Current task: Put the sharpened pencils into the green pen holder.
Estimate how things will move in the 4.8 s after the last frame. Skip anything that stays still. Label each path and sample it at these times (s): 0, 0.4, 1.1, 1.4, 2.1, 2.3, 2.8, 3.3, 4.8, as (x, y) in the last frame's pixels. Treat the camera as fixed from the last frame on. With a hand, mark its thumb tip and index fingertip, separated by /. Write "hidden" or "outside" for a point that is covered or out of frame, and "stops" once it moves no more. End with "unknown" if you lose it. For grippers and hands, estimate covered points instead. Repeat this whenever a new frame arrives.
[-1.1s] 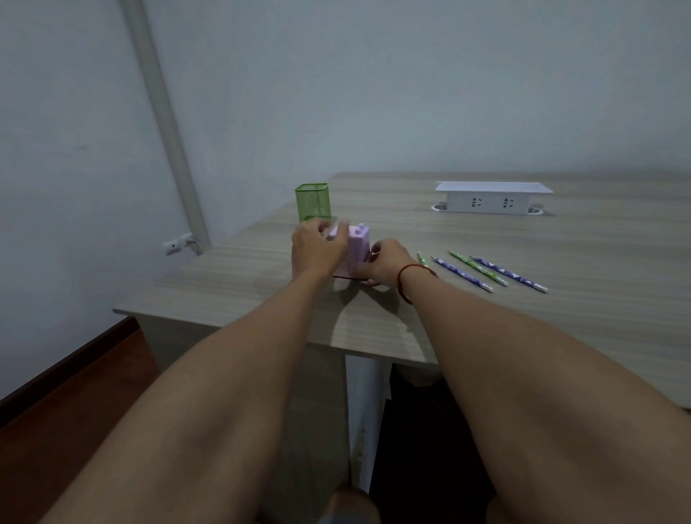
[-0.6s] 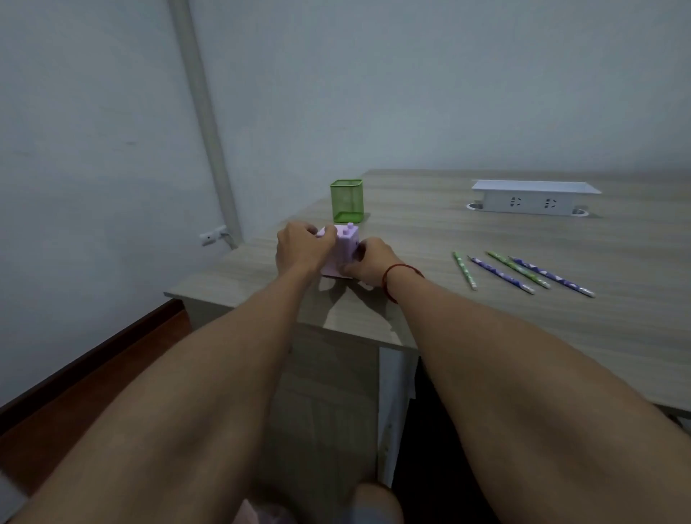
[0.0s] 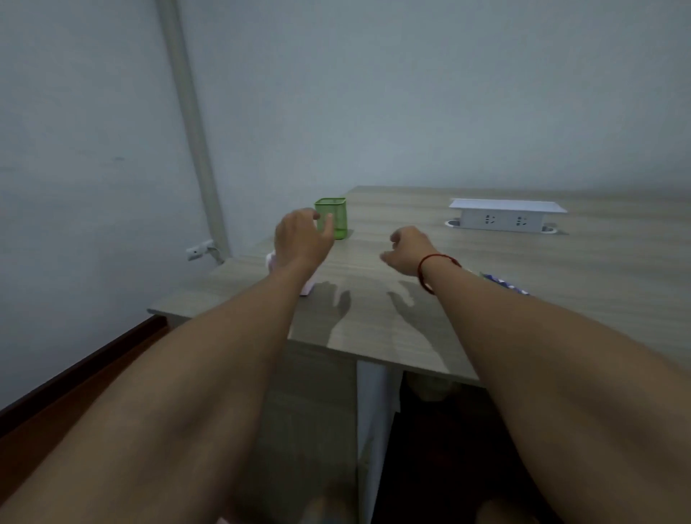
green patterned pencil: (442, 287) (444, 291) (345, 180) (316, 155) (328, 211) (328, 211) (328, 211) (328, 211) hidden
blue patterned pencil: (468, 285) (465, 282) (384, 203) (345, 153) (340, 209) (340, 209) (340, 209) (340, 209) hidden
green patterned pencil: (491, 284) (491, 284) (491, 284) (491, 284) (491, 284) (491, 284) (491, 284) (495, 290) (322, 174)
blue patterned pencil: (503, 283) (503, 283) (503, 283) (503, 283) (503, 283) (503, 283) (503, 283) (532, 288) (344, 168)
left hand: (328, 213)/(318, 216) (451, 272)/(423, 269) (345, 181)/(340, 182) (318, 154)/(312, 152) (325, 192)/(313, 192) (344, 178)/(329, 182) (454, 237)/(427, 229) (485, 272)/(473, 263) (319, 163)/(314, 161)
right hand: (379, 255)/(392, 244) (461, 284)/(475, 284) (385, 201)/(387, 194) (341, 155)/(347, 147) (342, 187)/(349, 188) (360, 176)/(369, 180) (492, 228)/(497, 229) (527, 290)/(529, 286) (349, 159)/(346, 156)

